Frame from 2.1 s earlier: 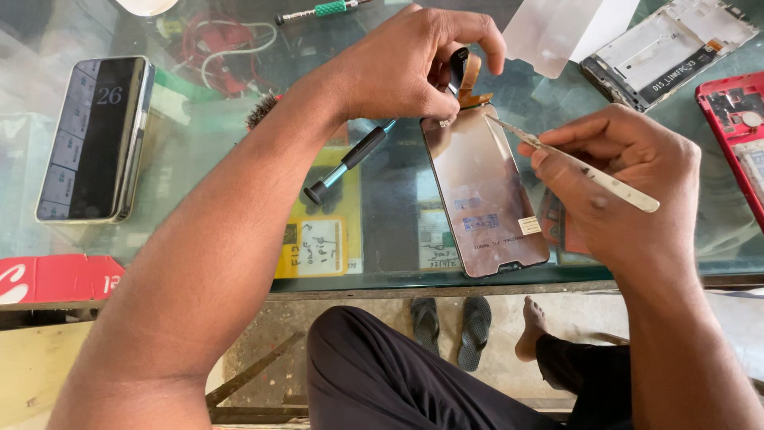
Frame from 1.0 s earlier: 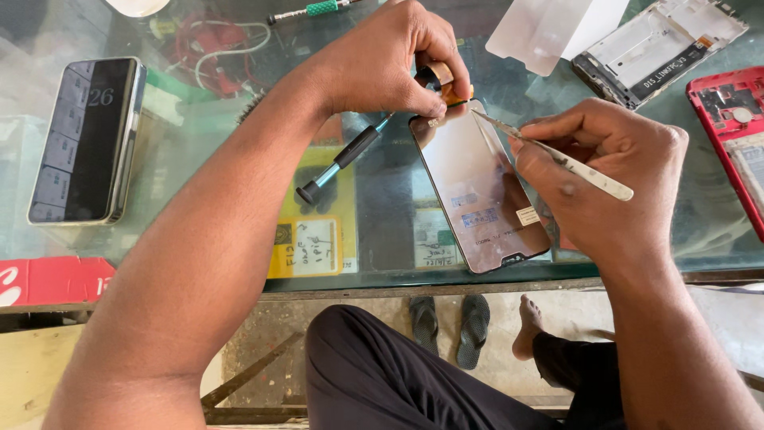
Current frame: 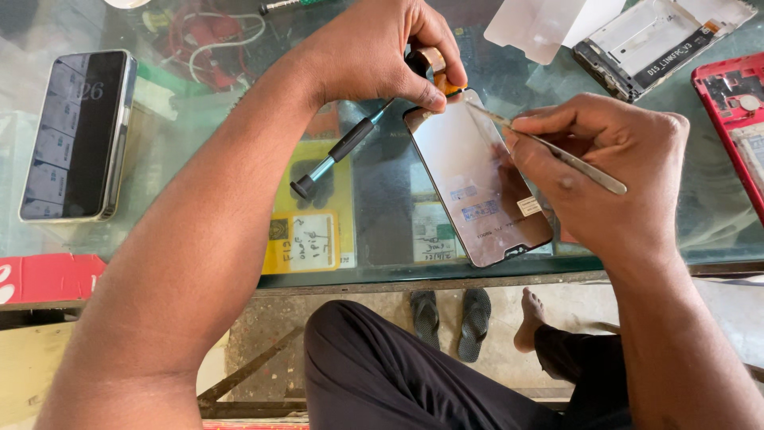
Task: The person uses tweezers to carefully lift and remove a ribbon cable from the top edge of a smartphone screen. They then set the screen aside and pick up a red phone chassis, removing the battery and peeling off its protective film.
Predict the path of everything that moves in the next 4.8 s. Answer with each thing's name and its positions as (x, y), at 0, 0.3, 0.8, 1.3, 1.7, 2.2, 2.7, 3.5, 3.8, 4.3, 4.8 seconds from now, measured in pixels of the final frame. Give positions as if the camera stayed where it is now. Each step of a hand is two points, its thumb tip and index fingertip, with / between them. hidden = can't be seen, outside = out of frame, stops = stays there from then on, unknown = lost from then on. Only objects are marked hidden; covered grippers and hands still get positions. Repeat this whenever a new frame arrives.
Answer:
metal tweezers: (547, 146) (553, 139) (527, 147) (545, 134) (545, 137) (558, 127) (552, 129) stops
smartphone screen with ribbon cable: (477, 178) (479, 174) (458, 179) (471, 170) (472, 170) (478, 168) stops
left hand: (443, 114)/(461, 83) (444, 112)/(463, 81) (423, 114)/(442, 83) (440, 108)/(457, 76) (441, 109)/(458, 76) (446, 105)/(462, 74) stops
right hand: (533, 138)/(531, 122) (533, 127)/(528, 113) (503, 137)/(503, 124) (525, 123)/(521, 111) (527, 129)/(523, 117) (529, 116)/(530, 108) (533, 121)/(529, 110) (534, 119)/(530, 110) (529, 123)/(528, 110) (531, 121)/(530, 109) (530, 116)/(531, 106)

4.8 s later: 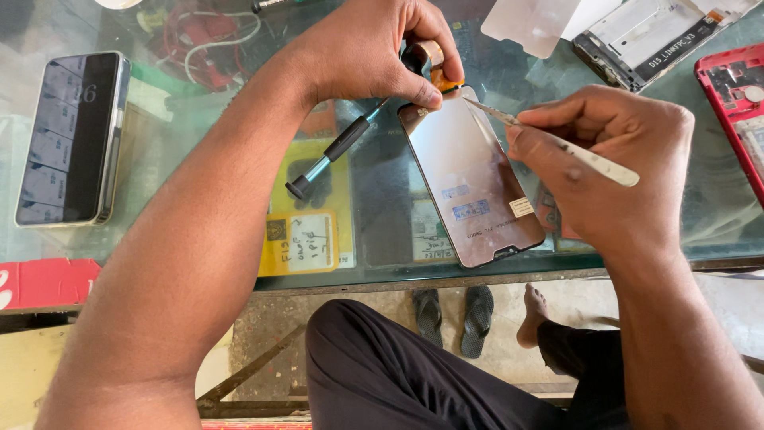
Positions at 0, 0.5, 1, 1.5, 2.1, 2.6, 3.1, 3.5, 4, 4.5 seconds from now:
metal tweezers: (550, 140) (549, 138) (549, 143) (549, 138) (564, 126) (542, 110) (530, 111) (504, 119) (475, 133) (484, 132)
smartphone screen with ribbon cable: (472, 176) (472, 174) (472, 174) (470, 174) (465, 165) (453, 157) (448, 155) (443, 152) (455, 149) (458, 150)
left hand: (439, 111)/(458, 78) (440, 112)/(458, 78) (440, 110)/(458, 78) (442, 109)/(458, 76) (432, 98)/(444, 95) (414, 88)/(439, 74) (406, 85)/(427, 79) (425, 79)/(442, 26) (418, 78)/(427, 38) (420, 84)/(425, 44)
right hand: (528, 129)/(529, 118) (527, 130)/(527, 118) (524, 134)/(525, 119) (525, 128)/(525, 116) (527, 103)/(531, 103) (513, 95)/(514, 91) (501, 96)/(504, 90) (481, 113)/(483, 100) (458, 124)/(449, 106) (471, 128)/(464, 111)

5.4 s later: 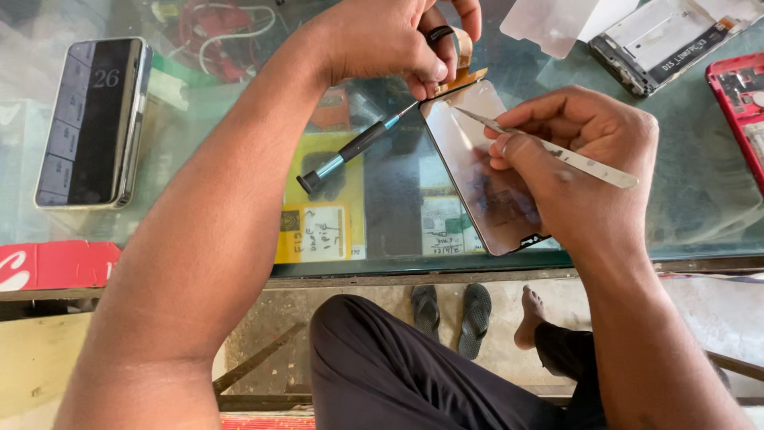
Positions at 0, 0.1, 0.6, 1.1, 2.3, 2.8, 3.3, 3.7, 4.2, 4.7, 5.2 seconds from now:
metal tweezers: (546, 146) (541, 145) (534, 150) (538, 157) (519, 160) (519, 157) (510, 165) (505, 166) stops
left hand: (439, 77)/(467, 40) (440, 83)/(473, 39) (434, 102)/(467, 48) (437, 108)/(463, 60) (432, 101)/(460, 48) (429, 116)/(455, 60) (427, 109)/(450, 51) (426, 110)/(444, 59) (428, 109)/(447, 63) (430, 96)/(444, 57) (430, 99)/(446, 58)
right hand: (509, 135)/(503, 126) (509, 134)/(503, 130) (503, 135)/(496, 132) (501, 139)/(494, 135) (487, 136)/(485, 126) (490, 141)/(489, 126) (477, 148)/(484, 135) (471, 143)/(476, 129) (478, 147)/(487, 136) stops

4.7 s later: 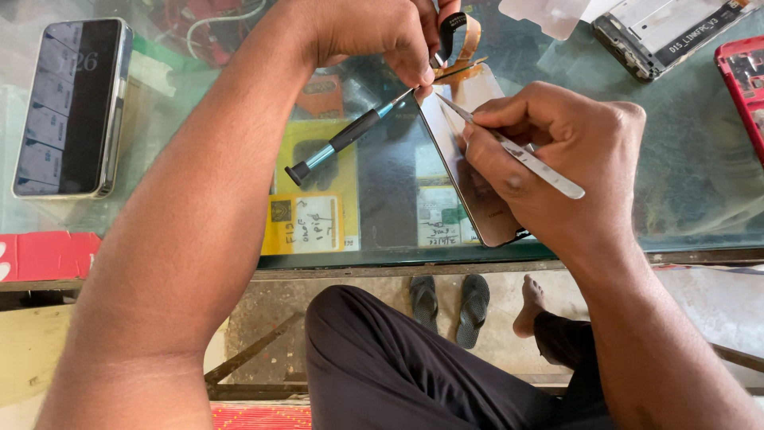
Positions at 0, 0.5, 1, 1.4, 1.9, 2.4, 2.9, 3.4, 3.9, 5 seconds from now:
left hand: (429, 78)/(445, 37) (429, 80)/(447, 37) (427, 83)/(444, 44) (424, 84)/(441, 43) (417, 84)/(435, 40) (411, 85)/(432, 49) (413, 89)/(431, 40) (413, 90)/(431, 55) (418, 84)/(435, 46) (414, 86)/(429, 46)
right hand: (482, 125)/(486, 112) (476, 129)/(484, 116) (472, 125)/(479, 116) (459, 122)/(468, 112) (469, 121)/(472, 120) (466, 126)/(467, 125) (469, 127)/(469, 124) (468, 124)/(473, 118) (476, 124)/(474, 120) (478, 121)/(474, 118)

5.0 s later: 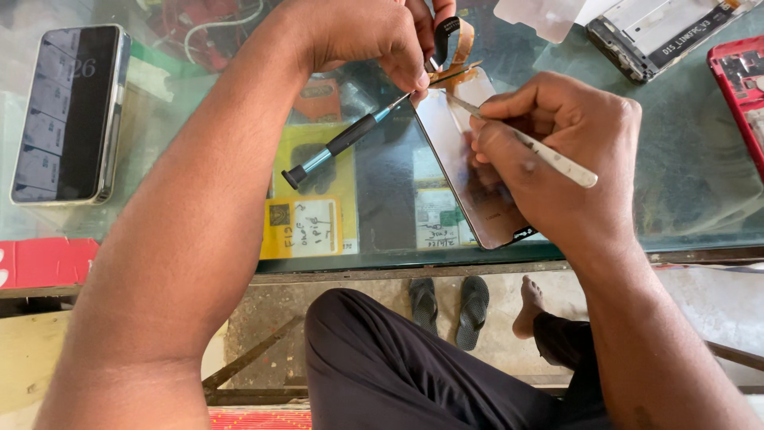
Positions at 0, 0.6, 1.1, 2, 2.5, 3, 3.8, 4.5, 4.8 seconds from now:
left hand: (421, 84)/(436, 43) (423, 87)/(439, 44) (427, 82)/(443, 53) (423, 81)/(440, 46) (425, 85)/(441, 58) (422, 84)/(440, 48) (425, 83)/(445, 43) stops

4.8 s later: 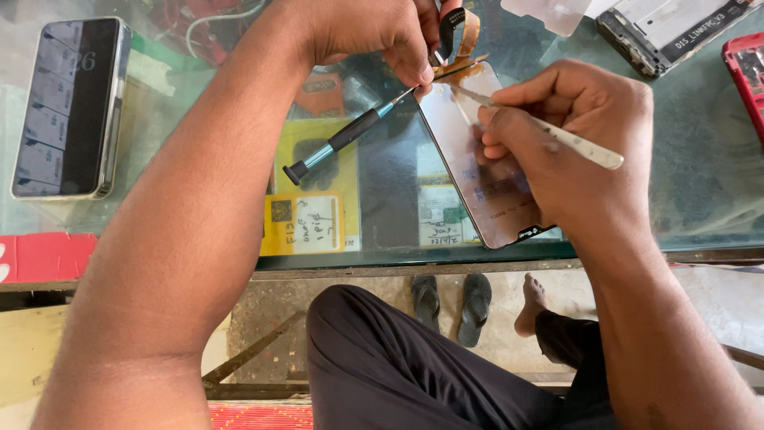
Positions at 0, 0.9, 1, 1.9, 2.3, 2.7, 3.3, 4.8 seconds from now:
metal tweezers: (536, 123) (532, 128) (540, 123) (558, 112) (575, 109) (568, 104) (579, 102) (543, 115)
left hand: (430, 79)/(451, 33) (425, 78)/(444, 34) (424, 78)/(441, 39) (431, 67)/(453, 9) (435, 68)/(460, 13) (440, 67)/(464, 21) (431, 70)/(457, 16) (435, 73)/(459, 34)
right hand: (495, 107)/(497, 108) (497, 115)/(494, 113) (499, 107)/(498, 111) (522, 95)/(515, 91) (536, 80)/(529, 79) (521, 76)/(527, 76) (549, 83)/(550, 80) (504, 108)/(506, 108)

